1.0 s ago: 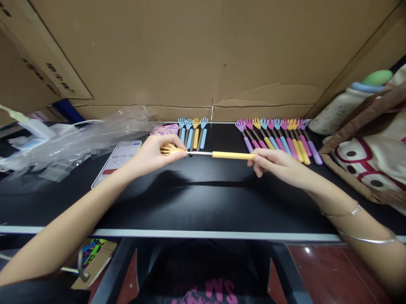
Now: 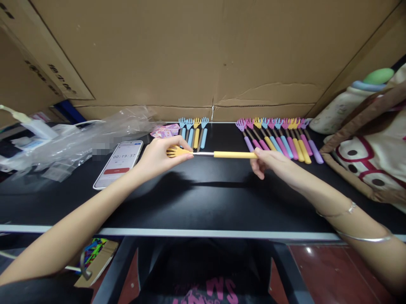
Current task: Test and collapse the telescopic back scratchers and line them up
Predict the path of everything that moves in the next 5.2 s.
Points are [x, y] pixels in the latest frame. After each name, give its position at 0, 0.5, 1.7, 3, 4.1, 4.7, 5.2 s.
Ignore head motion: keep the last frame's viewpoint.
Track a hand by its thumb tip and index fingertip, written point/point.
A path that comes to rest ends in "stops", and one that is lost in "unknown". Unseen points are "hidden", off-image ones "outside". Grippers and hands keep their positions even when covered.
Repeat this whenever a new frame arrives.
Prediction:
yellow telescopic back scratcher: [211, 154] [210, 152] [212, 154] [213, 158] [218, 172] stops
left hand: [193, 156]/[187, 154] [191, 154]/[185, 154] [193, 155]/[187, 153] [195, 163]/[192, 159] [190, 177]/[194, 170] [187, 177]/[189, 167] [189, 174]/[190, 165]
right hand: [254, 148]/[255, 169] [252, 153]/[255, 165] [251, 150]/[251, 156] [250, 154]/[249, 157] [244, 177]/[246, 173] [248, 176]/[249, 173] [248, 174]/[248, 172]

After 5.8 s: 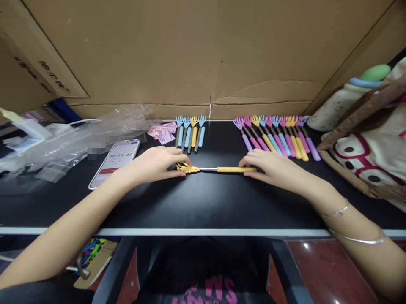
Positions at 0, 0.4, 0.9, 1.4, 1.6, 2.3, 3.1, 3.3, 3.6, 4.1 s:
yellow telescopic back scratcher: [216, 170] [217, 170] [217, 170] [217, 169] [217, 170] [218, 170] [220, 168] [218, 168] [218, 152] [219, 141]
left hand: [187, 174]/[188, 166] [186, 174]/[188, 167] [186, 173]/[188, 166] [186, 173]/[188, 166] [186, 173]/[188, 166] [186, 175]/[188, 168] [205, 172]/[197, 169] [213, 170]/[200, 169] [187, 153]/[175, 155] [131, 138]/[123, 143]
right hand: [246, 172]/[243, 171] [246, 173]/[243, 171] [245, 174]/[243, 171] [245, 173]/[243, 171] [245, 174]/[243, 171] [236, 174]/[233, 170] [222, 170]/[224, 170] [214, 169]/[221, 170] [242, 155]/[249, 158] [295, 145]/[304, 146]

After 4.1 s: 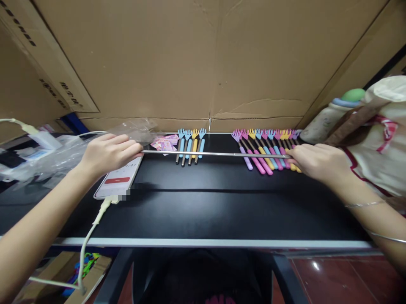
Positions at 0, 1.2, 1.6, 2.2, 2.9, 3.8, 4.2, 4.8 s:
yellow telescopic back scratcher: [217, 154] [217, 171] [218, 159] [213, 154] [223, 162] [219, 163] [218, 169] [217, 167]
left hand: [136, 151]/[128, 155] [201, 167]/[193, 171] [180, 161]/[169, 160] [121, 153]/[113, 156] [195, 161]/[186, 164] [191, 162]/[181, 160] [196, 167]/[187, 167] [204, 167]/[196, 166]
right hand: [286, 158]/[295, 158] [224, 169]/[232, 171] [250, 163]/[261, 166] [296, 159]/[299, 160] [234, 162]/[243, 165] [236, 164]/[242, 165] [232, 171]/[238, 173] [219, 171]/[226, 171]

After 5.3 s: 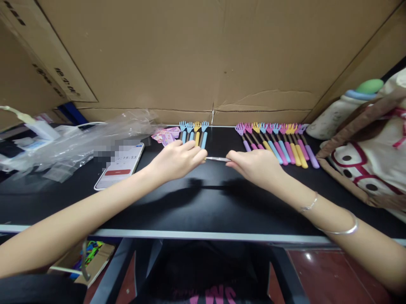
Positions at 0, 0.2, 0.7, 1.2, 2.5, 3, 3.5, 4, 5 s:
yellow telescopic back scratcher: [221, 159] [219, 151] [215, 145] [219, 146] [217, 141] [216, 144] [218, 138] [222, 152] [220, 149]
left hand: [203, 156]/[193, 158] [170, 146]/[162, 148] [111, 139]/[110, 146] [121, 144]/[121, 149] [125, 140]/[120, 145] [117, 140]/[108, 145] [131, 133]/[127, 135] [211, 151]/[207, 154] [181, 145]/[174, 147]
right hand: [227, 160]/[237, 162] [253, 155]/[262, 158] [307, 155]/[312, 151] [309, 155]/[312, 150] [297, 150]/[302, 149] [309, 151]/[307, 149] [300, 148]/[299, 147] [225, 155]/[232, 157] [251, 152]/[259, 155]

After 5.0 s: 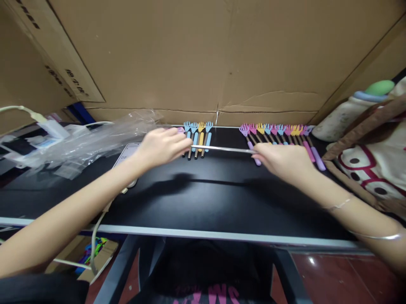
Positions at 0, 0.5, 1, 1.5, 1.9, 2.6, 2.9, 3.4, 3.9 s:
yellow telescopic back scratcher: [225, 149] [224, 144] [223, 149] [228, 154] [222, 147] [231, 159] [232, 157] [230, 147] [222, 148]
left hand: [186, 145]/[179, 147] [122, 134]/[121, 141] [158, 147]/[150, 152] [218, 154]/[208, 155] [135, 136]/[125, 144] [209, 153]/[201, 156] [213, 154]/[203, 156] [164, 143]/[154, 143] [135, 146]/[130, 149]
right hand: [256, 154]/[263, 157] [320, 158]/[320, 154] [275, 154]/[283, 160] [229, 156]/[238, 158] [302, 152]/[310, 157] [241, 158]/[250, 163] [236, 157]/[243, 160] [282, 150]/[284, 152] [299, 156]/[301, 155]

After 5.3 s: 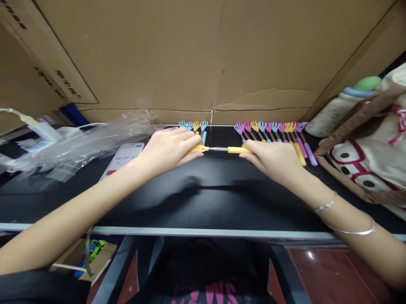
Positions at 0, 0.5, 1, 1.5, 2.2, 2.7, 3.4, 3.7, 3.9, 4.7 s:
yellow telescopic back scratcher: [226, 149] [223, 154] [218, 155] [213, 136] [215, 144] [218, 157] [221, 158] [219, 135] [218, 141] [216, 145]
left hand: [202, 152]/[193, 148] [201, 155]/[193, 153] [205, 154]/[197, 154] [129, 134]/[118, 135] [118, 145]/[112, 147] [191, 158]/[184, 161] [195, 157]/[184, 159] [139, 132]/[129, 134] [126, 136]/[116, 140] [123, 141]/[119, 142]
right hand: [238, 154]/[248, 154] [234, 159]/[244, 160] [222, 158]/[228, 159] [288, 146]/[296, 146] [301, 150]/[302, 147] [228, 160]/[236, 161] [238, 161]/[246, 161] [290, 142]/[298, 142] [302, 148]/[307, 146] [309, 150]/[308, 148]

